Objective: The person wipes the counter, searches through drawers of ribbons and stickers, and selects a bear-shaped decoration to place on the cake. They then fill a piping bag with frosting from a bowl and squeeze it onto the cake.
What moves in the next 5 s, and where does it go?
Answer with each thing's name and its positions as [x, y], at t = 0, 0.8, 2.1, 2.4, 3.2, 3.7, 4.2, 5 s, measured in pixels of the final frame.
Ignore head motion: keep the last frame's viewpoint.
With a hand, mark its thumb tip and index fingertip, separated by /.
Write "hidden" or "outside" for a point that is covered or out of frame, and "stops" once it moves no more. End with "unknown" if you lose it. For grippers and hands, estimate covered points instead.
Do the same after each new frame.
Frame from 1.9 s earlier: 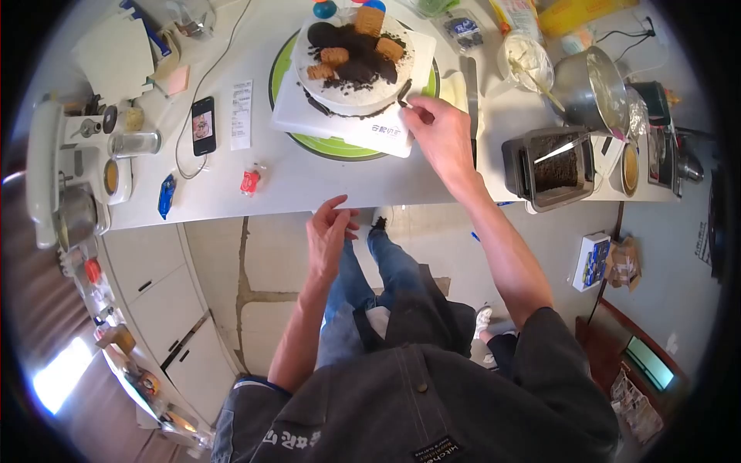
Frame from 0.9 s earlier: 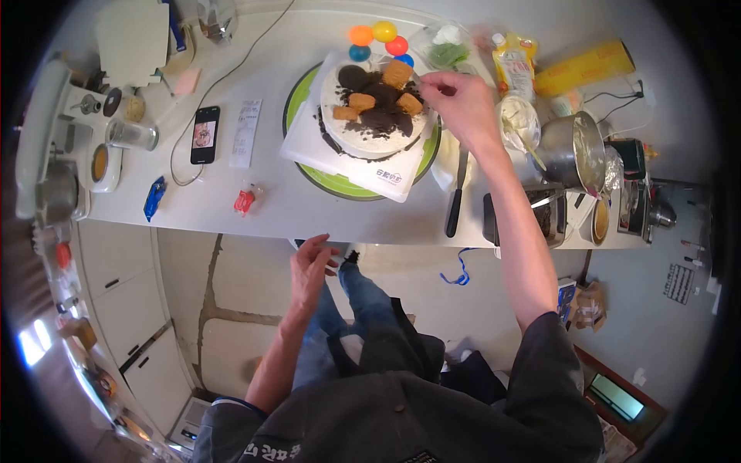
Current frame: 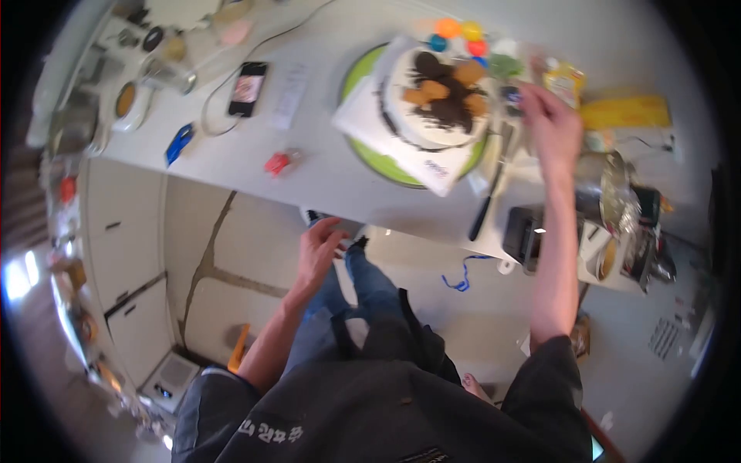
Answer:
red biscuit wrapper: [279, 163] [281, 164] [297, 215] [290, 211] [272, 189] [248, 175] [197, 151] [142, 124]
caramel biscuit: hidden hidden hidden hidden hidden hidden [292, 171] [399, 203]
left hand: [339, 232]/[340, 220] [284, 168]/[276, 161] [293, 223]/[300, 198] [288, 216]/[292, 190] [265, 200]/[272, 170] [230, 186]/[243, 155] [156, 124]/[150, 106] [348, 174]/[358, 162]
right hand: [525, 93]/[523, 86] [392, 295]/[388, 281] [299, 208]/[305, 213] [293, 204]/[292, 206] [265, 185]/[276, 192] [233, 174]/[245, 181] [287, 179]/[295, 179] [399, 213]/[398, 212]

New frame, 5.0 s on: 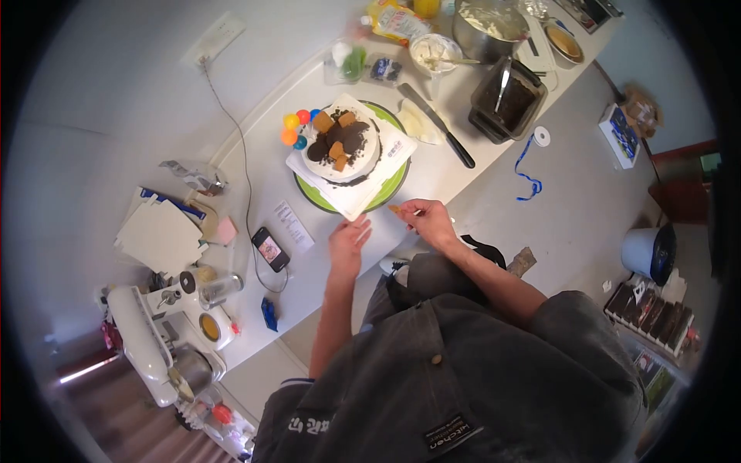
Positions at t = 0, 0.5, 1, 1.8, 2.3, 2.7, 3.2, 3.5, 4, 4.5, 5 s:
caramel biscuit: [395, 210] [370, 178] [370, 171] hidden hidden hidden hidden hidden hidden hidden hidden
pale yellow wiping cloth: [419, 123] [419, 123] [419, 123] [419, 123] [419, 123] [419, 123] [412, 150] [363, 243] [302, 329] [401, 225] [347, 265]
black-handled icing spatula: [439, 125] [439, 125] [439, 125] [439, 125] [439, 121] [448, 113] [456, 124] stops
left hand: [357, 228]/[356, 216] [364, 220]/[360, 212] [370, 221]/[363, 211] [336, 225]/[324, 217] [340, 218]/[342, 213] [341, 220]/[336, 219] [378, 271]/[376, 266] [380, 276]/[360, 257] [308, 329]/[286, 320] [410, 237]/[400, 214] [350, 282]/[349, 264]
right hand: [400, 214]/[401, 213] [380, 178]/[377, 175] [379, 170]/[380, 164] [426, 156]/[425, 154] [467, 152]/[458, 128] [459, 144]/[453, 124] [414, 166]/[400, 148] [382, 249]/[362, 243] [353, 310]/[348, 301] [538, 257]/[535, 252] [523, 284]/[523, 283]

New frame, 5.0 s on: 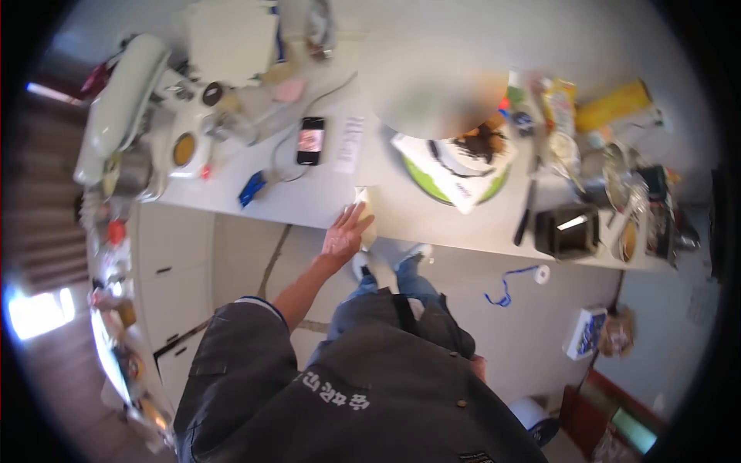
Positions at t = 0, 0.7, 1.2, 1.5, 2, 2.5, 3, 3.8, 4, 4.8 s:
pale yellow wiping cloth: [365, 216] [278, 219] [256, 189] [254, 190] [254, 190] hidden hidden hidden hidden hidden
blue cookie packet: [252, 189] [252, 189] [238, 158] [243, 159] [243, 159] hidden hidden hidden hidden hidden
left hand: [353, 231]/[368, 217] [263, 218]/[265, 204] [250, 197]/[244, 174] [276, 216]/[271, 197] [414, 195]/[412, 182] [417, 218]/[418, 211] [544, 322]/[539, 317] [579, 360]/[576, 358] [578, 382]/[575, 380] outside
right hand: [461, 357]/[460, 356] [484, 327]/[483, 321] [480, 340]/[479, 334] [471, 347]/[472, 340] [457, 379]/[459, 373] [457, 391]/[458, 385] [427, 411]/[426, 407] [495, 430]/[492, 427] [479, 419]/[475, 418] outside

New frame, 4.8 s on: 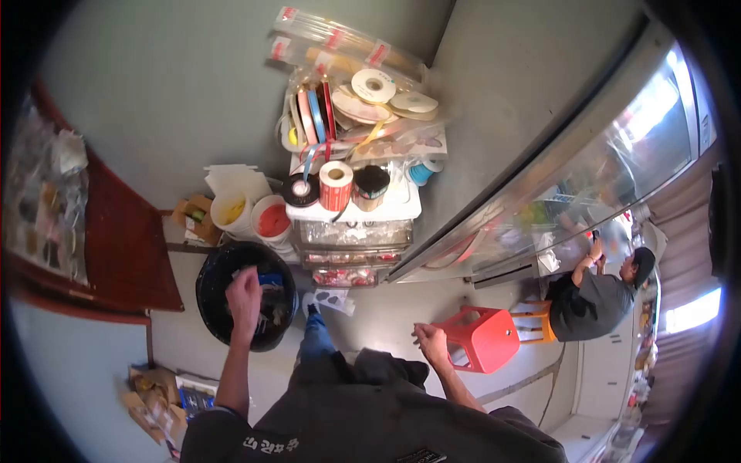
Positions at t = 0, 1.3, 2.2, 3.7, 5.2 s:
purple butterfly decoration sheet: [405, 144] [408, 144] [372, 117] stops
small white ribbon spool: [373, 84] [372, 73] [371, 72] [391, 62] [395, 65]
large white spool of yellow ribbon: [359, 106] [377, 107] [374, 107] [398, 81] [356, 88]
left hand: [256, 277]/[257, 274] [367, 89]/[376, 75] [351, 102]/[355, 96] [301, 117]/[297, 93] [292, 107]/[288, 90]
right hand: [416, 327]/[414, 326] [429, 164]/[429, 168] [417, 127]/[405, 105] [399, 82]/[403, 74] [313, 113]/[318, 94]

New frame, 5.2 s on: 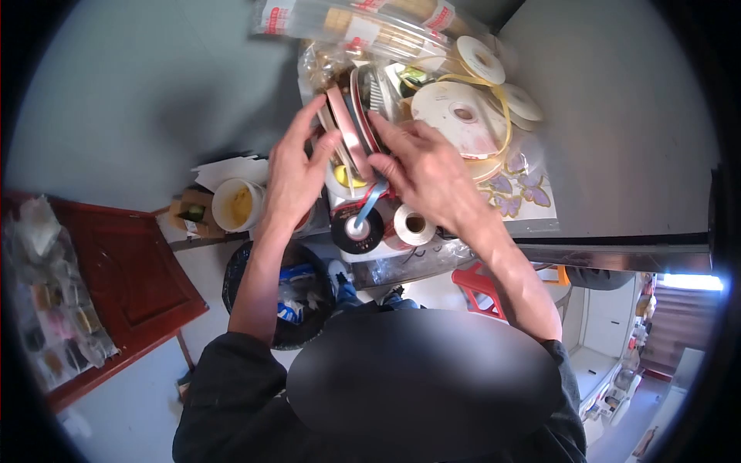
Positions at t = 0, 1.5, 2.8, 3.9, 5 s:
large white spool of yellow ribbon: [461, 117] [511, 77] [478, 94] [485, 79] [498, 95]
loose wafer cones: hidden [451, 105] [425, 74] [435, 62] hidden
clear plastic bag of decorations: [403, 81] [403, 81] [408, 93] [412, 77] [430, 83]
left hand: [337, 133]/[317, 97] [405, 90]/[408, 86] [405, 72]/[402, 70] [365, 81]/[374, 82] [397, 94]/[397, 92]
right hand: [388, 157]/[388, 117] [524, 103]/[524, 99] [438, 104]/[441, 68] [457, 89]/[446, 76] [458, 92]/[448, 76]

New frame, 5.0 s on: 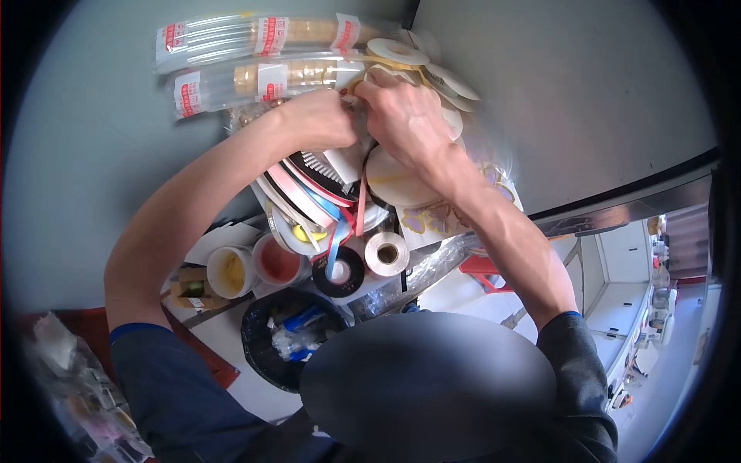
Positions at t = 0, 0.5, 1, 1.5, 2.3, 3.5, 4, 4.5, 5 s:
large white spool of yellow ribbon: [423, 98] [414, 96] [410, 99] [415, 98] [409, 91] [405, 95] stops
clear plastic bag of decorations: [354, 110] [350, 104] [342, 109] [349, 105] [339, 112] [344, 118] [355, 113] [355, 115] [346, 112]
left hand: [327, 134]/[327, 130] [331, 115]/[326, 114] [316, 126]/[318, 120] [321, 135]/[313, 130] [292, 129]/[291, 126] [294, 126]/[322, 114] [352, 156]/[349, 151] [326, 116]/[325, 115] [330, 103]/[322, 107]

